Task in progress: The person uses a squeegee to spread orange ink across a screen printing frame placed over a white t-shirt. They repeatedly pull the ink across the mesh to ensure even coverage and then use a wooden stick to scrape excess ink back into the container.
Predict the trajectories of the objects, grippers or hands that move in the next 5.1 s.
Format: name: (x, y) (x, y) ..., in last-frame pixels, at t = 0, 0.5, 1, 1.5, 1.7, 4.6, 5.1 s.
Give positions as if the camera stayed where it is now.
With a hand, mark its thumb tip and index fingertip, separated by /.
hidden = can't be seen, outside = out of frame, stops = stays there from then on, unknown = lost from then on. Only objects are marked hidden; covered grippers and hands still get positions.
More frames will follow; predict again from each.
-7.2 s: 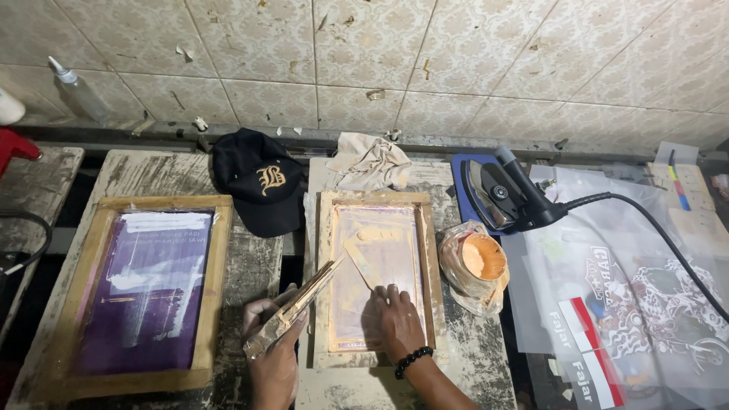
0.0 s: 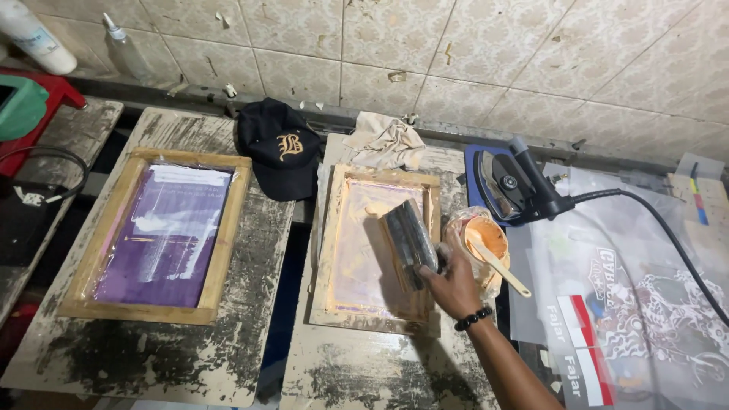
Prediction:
ink-stained squeegee: (409, 241) (408, 245) (418, 210) (385, 207) (378, 210) (373, 250) (370, 222)
right hand: (422, 273)/(428, 266) (413, 278)/(425, 267) (421, 229)/(419, 202) (406, 214)/(390, 198) (390, 215)/(382, 201) (388, 244)/(375, 239) (384, 223)/(380, 224)

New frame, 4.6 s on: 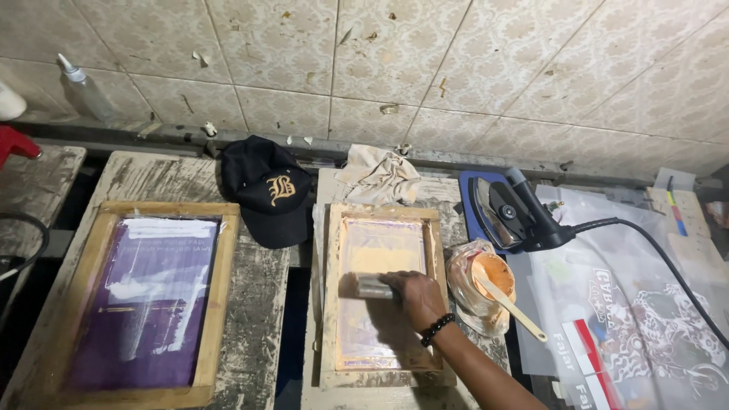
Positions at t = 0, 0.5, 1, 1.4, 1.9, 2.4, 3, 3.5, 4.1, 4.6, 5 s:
ink-stained squeegee: (379, 287) (373, 256) (379, 273) (379, 238) (381, 281) (385, 271) (375, 301) (374, 292) (378, 289) (378, 293) (372, 238)
right hand: (394, 280)/(380, 275) (388, 257)/(384, 257) (389, 281)/(382, 264) (399, 241)/(383, 233) (394, 275)/(383, 271) (399, 274)/(388, 261) (386, 289)/(379, 288) (390, 295)/(377, 285) (390, 280)/(383, 278) (388, 297)/(382, 279) (392, 233)/(380, 232)

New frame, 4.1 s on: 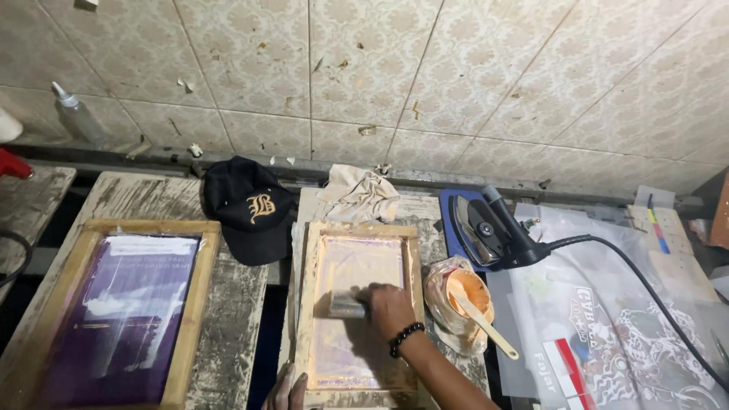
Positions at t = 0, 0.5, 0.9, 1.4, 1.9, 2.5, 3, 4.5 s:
ink-stained squeegee: (353, 305) (354, 309) (349, 255) (355, 281) (361, 254) (360, 286) (356, 268) (358, 263)
right hand: (365, 297)/(358, 295) (363, 314)/(358, 296) (368, 249)/(357, 249) (369, 285)/(359, 271) (376, 260)/(365, 252) (376, 285)/(366, 281) (372, 266)/(359, 260) (369, 262)/(365, 261)

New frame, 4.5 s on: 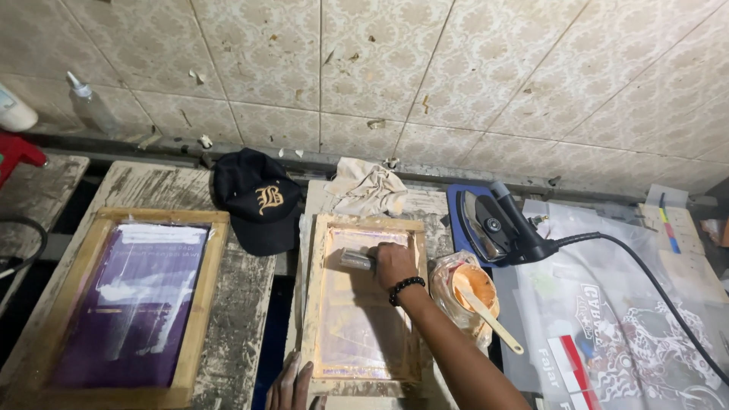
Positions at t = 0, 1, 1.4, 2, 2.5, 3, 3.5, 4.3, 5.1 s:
ink-stained squeegee: (362, 261) (356, 251) (356, 301) (364, 244) (365, 305) (362, 277) (349, 294) (364, 253) (359, 282)
right hand: (373, 259)/(370, 258) (372, 257)/(367, 254) (371, 297)/(362, 293) (379, 247)/(374, 249) (381, 299)/(369, 296) (378, 271)/(369, 268) (364, 291)/(359, 291) (377, 260)/(377, 260) (368, 290)/(365, 270)

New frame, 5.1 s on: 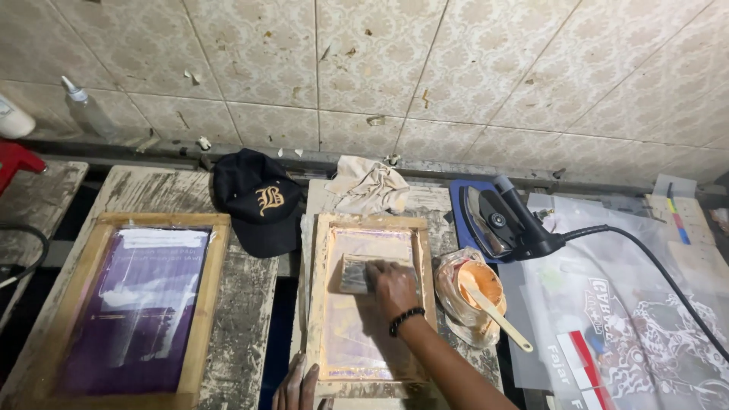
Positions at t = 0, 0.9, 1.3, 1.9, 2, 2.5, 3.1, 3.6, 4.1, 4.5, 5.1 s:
ink-stained squeegee: (364, 276) (355, 312) (358, 286) (368, 280) (369, 299) (367, 287) (355, 271) (368, 274) (370, 241) (368, 288) (365, 291)
right hand: (374, 283)/(371, 264) (368, 300)/(366, 300) (373, 295)/(364, 273) (383, 272)/(376, 270) (386, 291)/(378, 291) (379, 292)/(370, 276) (367, 263)/(364, 262) (382, 279)/(372, 266) (382, 245)/(380, 245) (381, 285)/(378, 287) (388, 284)/(376, 282)

